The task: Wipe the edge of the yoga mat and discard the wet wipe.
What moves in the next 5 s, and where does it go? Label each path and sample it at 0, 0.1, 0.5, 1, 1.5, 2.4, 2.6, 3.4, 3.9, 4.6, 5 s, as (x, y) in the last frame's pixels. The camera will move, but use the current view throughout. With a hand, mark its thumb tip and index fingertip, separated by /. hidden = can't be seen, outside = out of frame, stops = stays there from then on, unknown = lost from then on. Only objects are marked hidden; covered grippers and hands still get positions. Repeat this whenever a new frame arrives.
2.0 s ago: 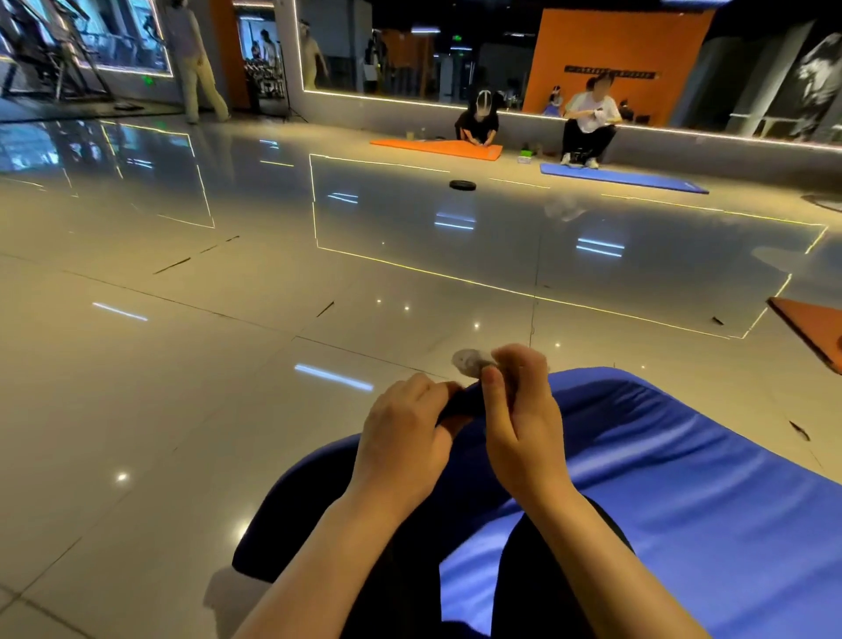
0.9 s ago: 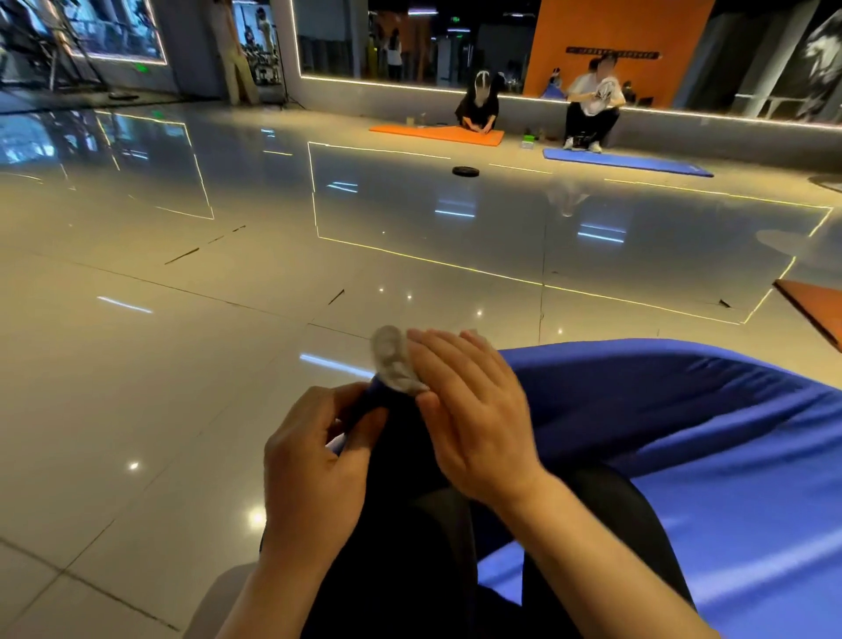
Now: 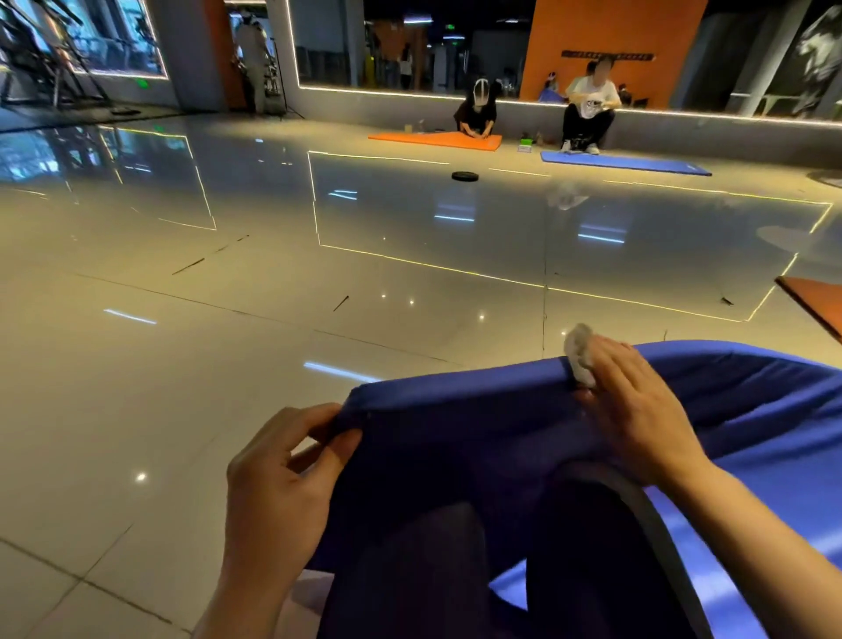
blue yoga mat: (697, 441) (715, 430) (677, 441) (617, 463) (739, 457) (710, 461) (646, 431) (539, 424) (606, 394) (562, 409) (566, 412)
white wet wipe: (580, 354) (584, 350) (449, 340) (606, 343) (537, 323) (697, 328) (637, 311) (501, 287) (486, 279) (673, 315) (632, 309)
left hand: (353, 432)/(368, 415) (334, 421)/(350, 397) (406, 388)/(409, 325) (387, 383)/(383, 353) (373, 364)/(365, 335) (362, 340)/(359, 307) (341, 312)/(338, 261) (381, 302)/(413, 276) (433, 303)/(413, 287) (429, 290)/(414, 278) (421, 292)/(408, 276)
right hand: (580, 373)/(580, 342) (580, 370)/(586, 340) (456, 355)/(462, 332) (609, 366)/(605, 329) (552, 353)/(549, 318) (705, 347)/(722, 338) (641, 327)/(667, 326) (515, 301)/(520, 294) (495, 286)/(495, 288) (680, 335)/(678, 325) (649, 340)/(641, 301)

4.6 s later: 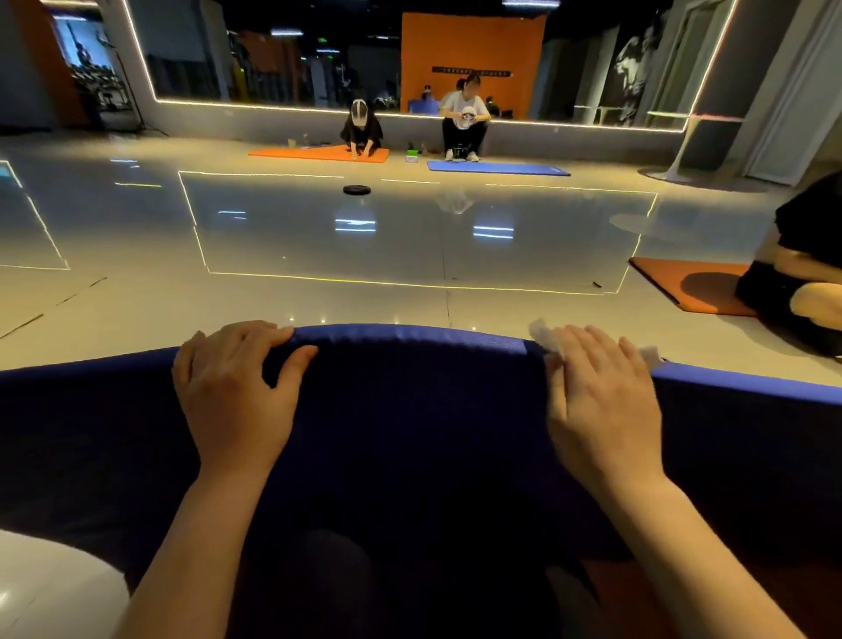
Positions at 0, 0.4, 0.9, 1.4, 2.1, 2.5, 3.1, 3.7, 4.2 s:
blue yoga mat: (460, 455) (465, 455) (476, 452) (321, 470) (341, 421) (309, 450) (328, 442) (345, 433) (347, 421)
white wet wipe: (547, 337) (512, 336) (637, 346) (290, 358) (480, 325) (292, 351) (395, 332) (543, 328) (354, 326)
left hand: (302, 348)/(283, 336) (293, 351)/(275, 335) (264, 356)/(236, 339) (264, 386)/(234, 333) (249, 360)/(233, 333) (242, 381)/(231, 355) (251, 380)/(236, 359) (245, 362)/(225, 346) (318, 349)/(312, 312)
right hand: (555, 359)/(553, 344) (530, 365)/(519, 325) (639, 361)/(640, 358) (310, 371)/(313, 361) (500, 348)/(493, 315) (312, 361)/(307, 336) (414, 342)/(402, 321) (542, 329)/(542, 305) (379, 341)/(381, 334)

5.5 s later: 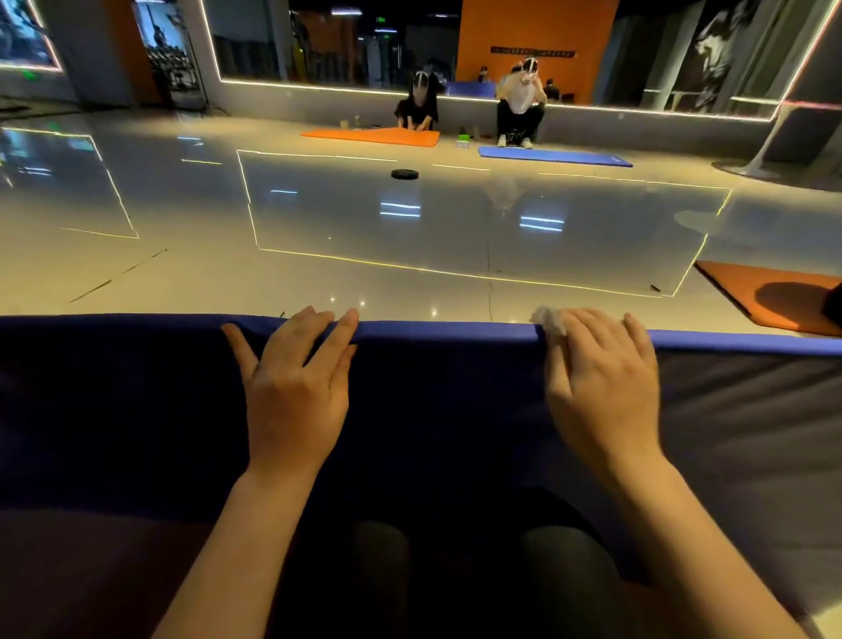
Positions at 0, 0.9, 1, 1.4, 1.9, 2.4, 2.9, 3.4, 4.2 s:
blue yoga mat: (368, 428) (373, 446) (354, 461) (374, 450) (363, 461) (207, 419) (345, 442) (341, 429) (342, 433)
white wet wipe: (549, 320) (416, 324) (359, 335) (667, 362) (610, 350) (404, 316) (588, 325) (542, 315) (617, 320)
left hand: (343, 350)/(342, 312) (340, 349)/(340, 318) (330, 357)/(336, 326) (332, 353)/(332, 318) (316, 359)/(315, 330) (379, 376)/(369, 310) (372, 356)/(365, 309) (350, 349)/(361, 307) (353, 349)/(360, 317)
right hand: (554, 332)/(544, 326) (429, 336)/(429, 319) (368, 357)/(370, 325) (660, 370)/(668, 338) (624, 370)/(615, 347) (415, 331)/(418, 325) (602, 321)/(588, 328) (547, 335)/(547, 317) (632, 324)/(625, 321)

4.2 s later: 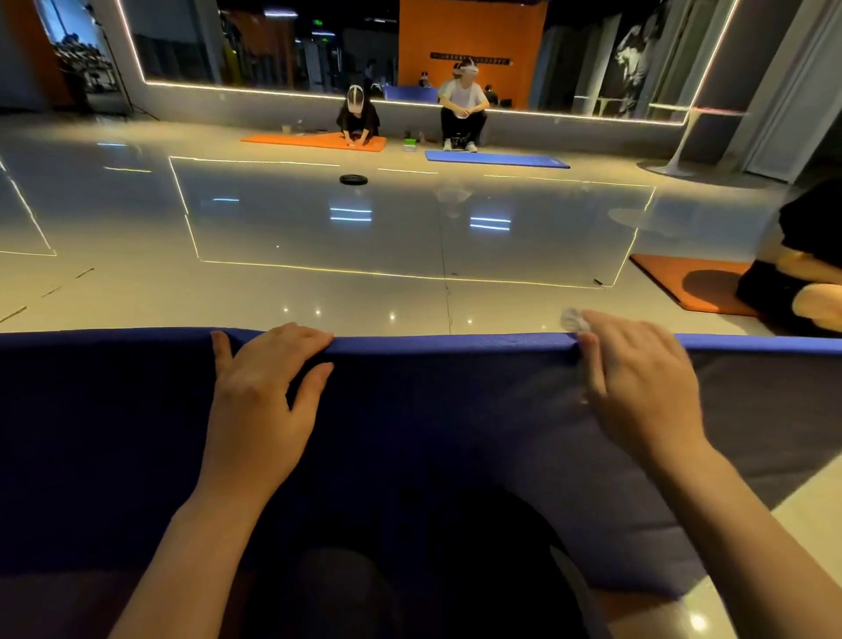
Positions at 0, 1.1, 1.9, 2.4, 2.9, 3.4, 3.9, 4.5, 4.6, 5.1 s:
blue yoga mat: (316, 461) (372, 464) (420, 469) (465, 438) (517, 429) (496, 429) (494, 427) (504, 438) (499, 440) (504, 454)
white wet wipe: (575, 323) (594, 333) (651, 344) outside (783, 370) outside outside outside outside outside
left hand: (321, 372)/(326, 338) (386, 365)/(354, 330) (646, 415)/(629, 349) (655, 397)/(648, 368) (656, 381)/(640, 374) (656, 374)/(637, 371) (669, 380)/(640, 372) (657, 395)/(634, 388) (660, 393)/(635, 384) (649, 404)/(633, 382)
right hand: (589, 327)/(582, 323) (613, 336)/(590, 332) (681, 347)/(653, 345) outside (794, 386)/(776, 355) outside outside (768, 393)/(744, 379) outside/(835, 387) (775, 386)/(752, 377)

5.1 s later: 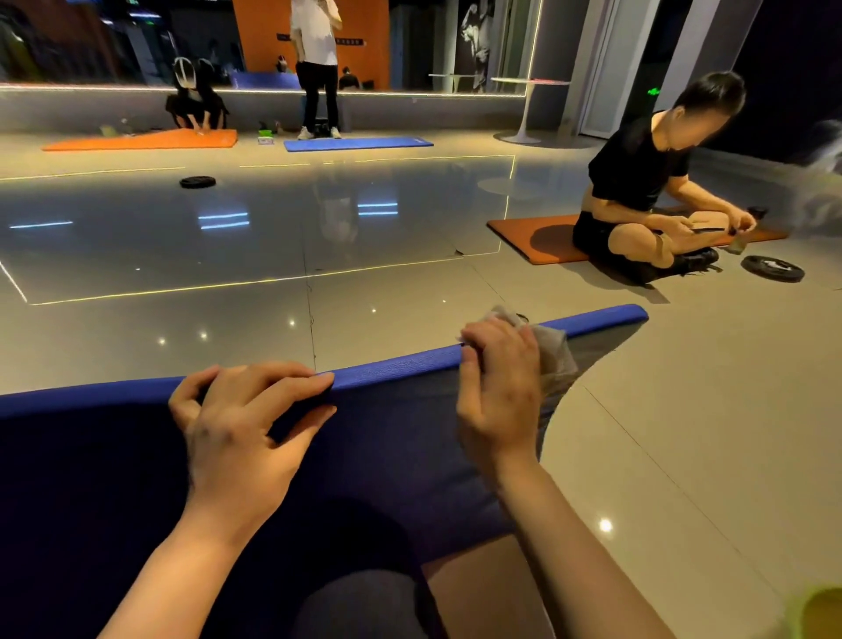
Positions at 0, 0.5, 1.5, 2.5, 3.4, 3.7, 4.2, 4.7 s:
blue yoga mat: (125, 520) (92, 538) outside (130, 466) (82, 489) (29, 488) (145, 468) (108, 402)
white wet wipe: (547, 348) (604, 314) (41, 388) (486, 299) (300, 319) (242, 303) (413, 349) (376, 301)
left hand: (330, 403)/(329, 378) (292, 406)/(291, 357) outside outside outside outside outside outside
right hand: (469, 348)/(459, 341) (552, 329)/(541, 298) outside (435, 333)/(420, 306) (224, 383)/(215, 332) (249, 337)/(255, 320) (342, 387)/(352, 369) (368, 312)/(383, 313)

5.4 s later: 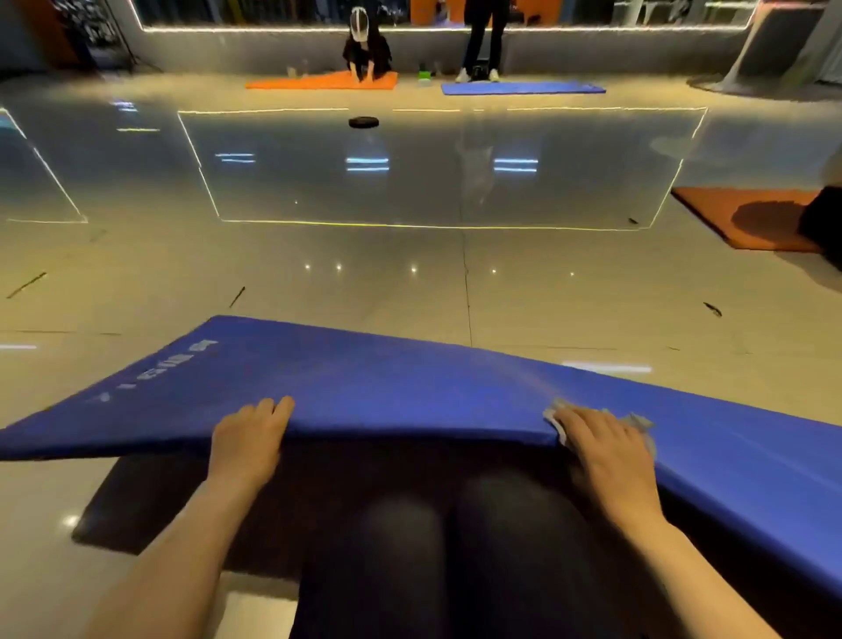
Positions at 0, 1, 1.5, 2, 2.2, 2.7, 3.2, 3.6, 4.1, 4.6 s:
blue yoga mat: (447, 393) (461, 424) (462, 396) (466, 410) (464, 380) (475, 420) (473, 432) stops
white wet wipe: (560, 420) (609, 481) (581, 428) (600, 451) (603, 392) (608, 483) (602, 511) (604, 520) (598, 516) (596, 540)
left hand: (262, 472)/(276, 419) (331, 552)/(334, 507) (320, 472)/(346, 437) (350, 525)/(375, 473) (351, 468)/(372, 422) (367, 550)/(407, 508) (350, 560)/(393, 517) (344, 582)/(394, 539) (385, 609)/(404, 534) (402, 547)/(408, 515)
right hand: (565, 439)/(557, 416) (588, 522)/(570, 493) (591, 448)/(582, 435) (606, 480)/(583, 453) (601, 411)/(593, 396) (599, 532)/(579, 499) (590, 562)/(569, 527) (603, 582)/(572, 540) (549, 546)/(566, 543) (568, 548)/(560, 549)

